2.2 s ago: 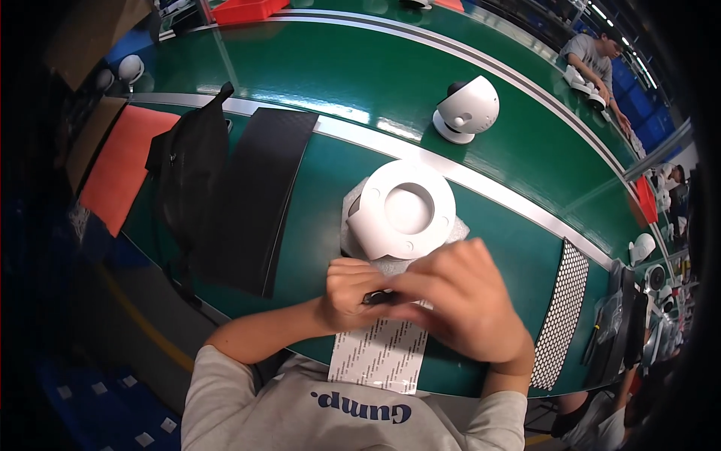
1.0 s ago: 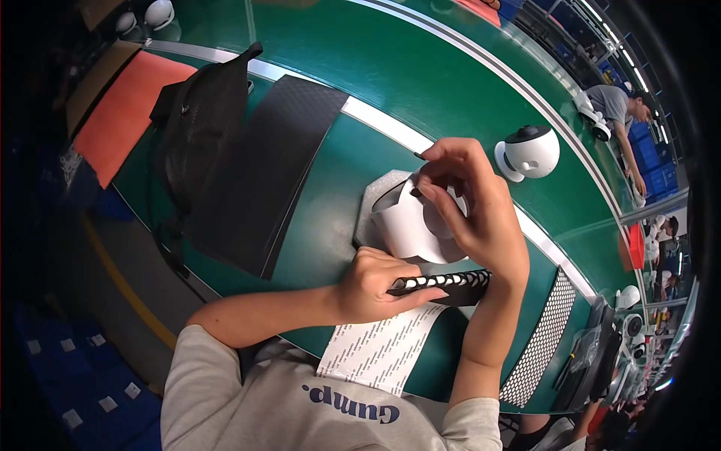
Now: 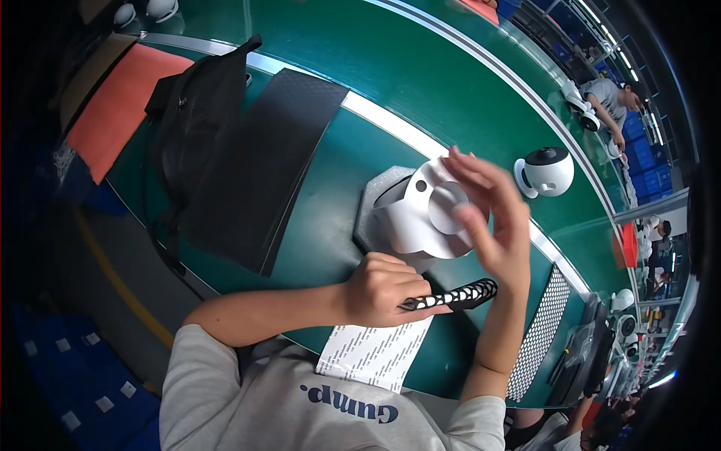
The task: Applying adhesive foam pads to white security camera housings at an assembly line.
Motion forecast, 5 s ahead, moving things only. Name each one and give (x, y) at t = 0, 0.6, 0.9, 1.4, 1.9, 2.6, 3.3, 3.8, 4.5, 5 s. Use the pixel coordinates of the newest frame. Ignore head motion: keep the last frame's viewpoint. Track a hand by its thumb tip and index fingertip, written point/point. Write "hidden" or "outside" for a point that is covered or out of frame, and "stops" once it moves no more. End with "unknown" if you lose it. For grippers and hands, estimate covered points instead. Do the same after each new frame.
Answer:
white security camera: (426, 212) (426, 212) (427, 202) (414, 197) stops
black foam pad sheet with white backing: (392, 327) (390, 333) (388, 331) (388, 330) (384, 327) (393, 300) (396, 306) (394, 305) (395, 318) (390, 318)
left hand: (439, 309)/(416, 296) (435, 318)/(422, 304) (432, 314)/(420, 300) (431, 314)/(420, 301) (428, 314)/(406, 300) (417, 265)/(400, 261) (407, 272)/(409, 258) (415, 274)/(410, 261) (404, 295)/(416, 284) (411, 292)/(419, 273)
right hand: (456, 207)/(463, 158) (467, 172)/(467, 169) (460, 193)/(464, 179) (466, 163)/(466, 161) (475, 150)/(461, 151) (418, 283)/(438, 241) (422, 275)/(435, 254) (432, 286)/(426, 275) (430, 236)/(437, 195) (428, 271)/(421, 228)

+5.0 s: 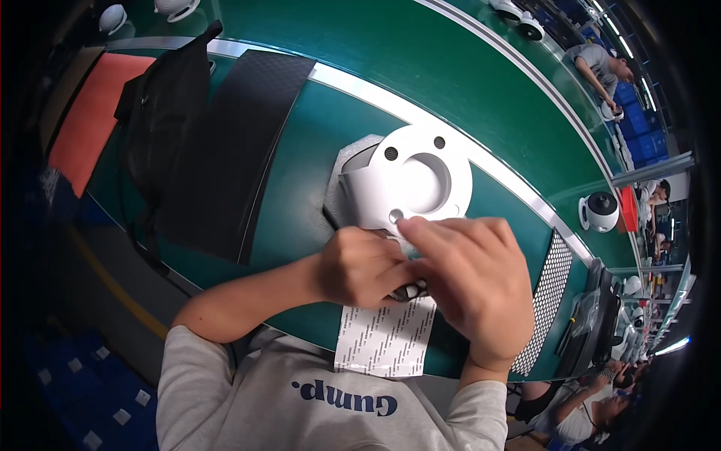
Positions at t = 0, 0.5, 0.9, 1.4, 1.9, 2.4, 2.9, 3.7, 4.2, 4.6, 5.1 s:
white security camera: (406, 183) (406, 183) (406, 183) (431, 190) (548, 166) (541, 122) (537, 136) (555, 149) (565, 161) (577, 172) (611, 208)
black foam pad sheet with white backing: (390, 320) (402, 307) (395, 308) (418, 303) (425, 311) (424, 305) (404, 307) (411, 302) (417, 301) (418, 301) (420, 288)
left hand: (410, 287)/(418, 266) (416, 280)/(428, 260) (410, 282)/(419, 262) (394, 273)/(397, 255) (396, 294)/(396, 271) (405, 280)/(420, 268) (409, 279)/(423, 265) (405, 280)/(418, 268) (408, 279)/(420, 266) (408, 280)/(420, 267) (406, 240)/(404, 228)
right hand: (429, 270)/(417, 220) (469, 212)/(470, 206) (470, 262)/(467, 219) (416, 142)/(432, 136) (489, 171)/(494, 149) (499, 150)/(501, 138) (502, 161)/(507, 160) (516, 165)/(536, 170) (527, 173)/(538, 180) (536, 179)/(554, 186) (560, 173)/(546, 175)

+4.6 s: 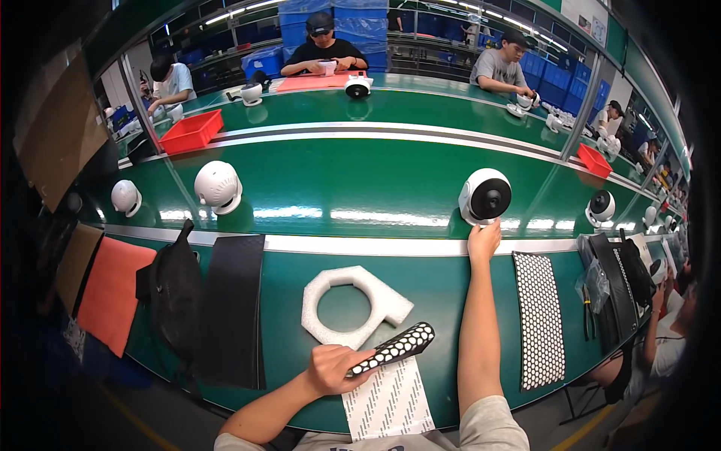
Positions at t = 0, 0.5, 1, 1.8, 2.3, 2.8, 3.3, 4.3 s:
white security camera: (486, 197) (506, 207) stops
white security camera: (217, 186) (217, 186) (217, 186) (217, 186) (217, 186) (217, 186) (217, 186) (321, 186)
black foam pad sheet with white backing: (386, 377) (380, 367) (360, 328) (354, 335) (348, 335) (352, 334) (329, 354) (316, 360)
left hand: (373, 365)/(371, 352) (352, 338)/(344, 330) (299, 290)/(306, 283) (320, 299)/(314, 296) (315, 306)/(310, 305) (311, 302)/(312, 292) (292, 316)/(302, 303) (311, 337)/(322, 325)
right hand: (479, 225)/(498, 217) (485, 206)/(475, 218) (351, 273)/(342, 259) (345, 280)/(346, 273) (339, 277)/(343, 272) (336, 276)/(341, 275) (339, 302)/(341, 298) (337, 211)/(343, 211)

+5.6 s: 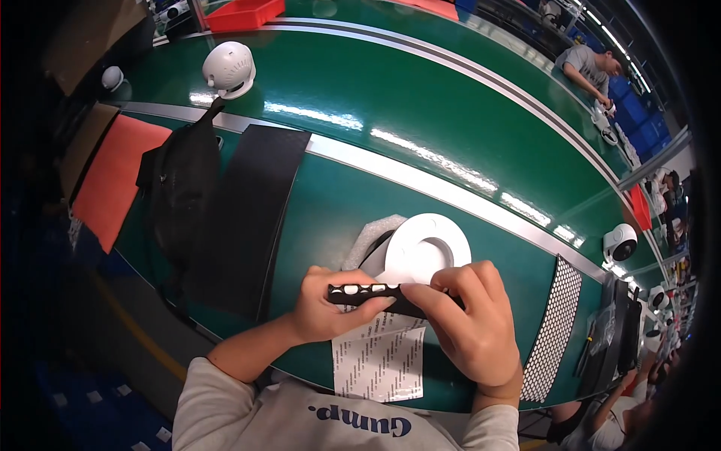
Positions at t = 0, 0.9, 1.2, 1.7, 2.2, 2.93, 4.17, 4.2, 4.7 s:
white security camera: (421, 253) (412, 254) (414, 253) (421, 245) (418, 243) (417, 240) stops
black foam pad sheet with white backing: (381, 334) (388, 334) (389, 332) (391, 330) (390, 325) stops
left hand: (384, 305)/(382, 294) (384, 307)/(382, 299) (389, 307)/(388, 296) (383, 301)/(387, 288) (383, 296)/(385, 286) (381, 290)/(371, 286) (378, 279)/(367, 279) stops
right hand: (432, 315)/(419, 285) (417, 238)/(410, 205) (421, 245)/(408, 213) (440, 206)/(437, 204) (430, 208)/(429, 209) (451, 281)/(462, 234) (448, 278)/(453, 265) stops

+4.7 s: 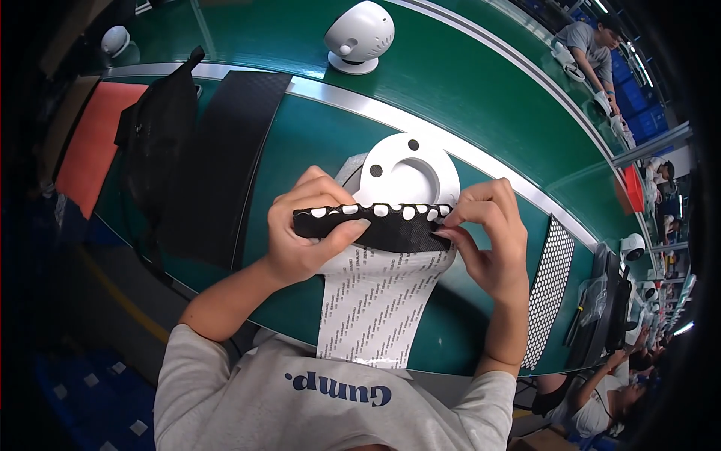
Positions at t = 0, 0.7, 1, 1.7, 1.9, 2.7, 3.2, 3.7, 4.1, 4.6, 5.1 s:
white security camera: (406, 180) (402, 193) (402, 198) (412, 207) (419, 208) (441, 201) (626, 331) (559, 67) (498, 65) (501, 58) (501, 58)
black foam pad sheet with white backing: (376, 278) (375, 307) (376, 306) (376, 305) (377, 303) (379, 298) (392, 322) (386, 303) (386, 304) (381, 285) (367, 254)
left hand: (359, 227)/(350, 224) (361, 284)/(358, 275) (361, 280)/(360, 271) (358, 270)/(351, 267) (359, 271)/(349, 271) (355, 262)/(348, 258) (346, 310)/(334, 295) (349, 276)/(345, 269) (354, 279)/(355, 274) (361, 248)/(359, 241) (359, 186)/(350, 182)
right hand: (443, 229)/(455, 215) (434, 232)/(446, 193) (427, 221)/(435, 187) (423, 223)/(454, 181) (469, 205)/(473, 199) (455, 193)/(474, 173) (412, 241)/(417, 232) (386, 105)/(375, 90) (401, 111)/(409, 102) (450, 108)/(450, 103) (432, 118)/(432, 128)

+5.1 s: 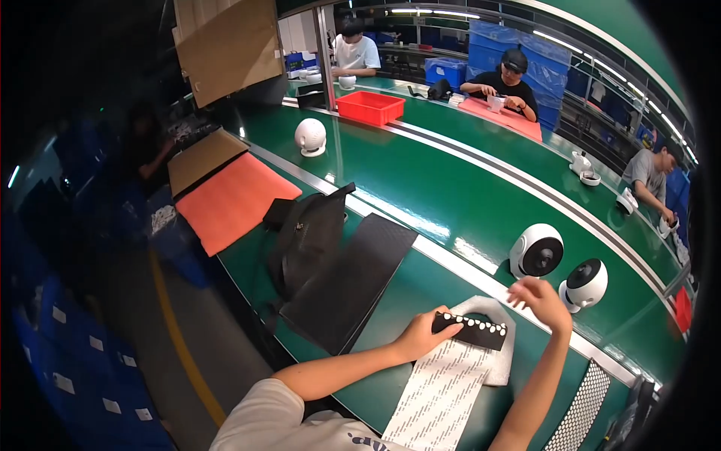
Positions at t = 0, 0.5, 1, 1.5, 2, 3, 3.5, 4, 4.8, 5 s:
left hand: (458, 328)/(452, 324) (458, 327)/(453, 324) (454, 326)/(447, 323) (445, 324)/(442, 322) (439, 313)/(436, 317) stops
right hand: (514, 288)/(513, 295) (466, 325)/(466, 335) (460, 344)/(462, 339) (455, 340)/(463, 344) (450, 339)/(454, 336) stops

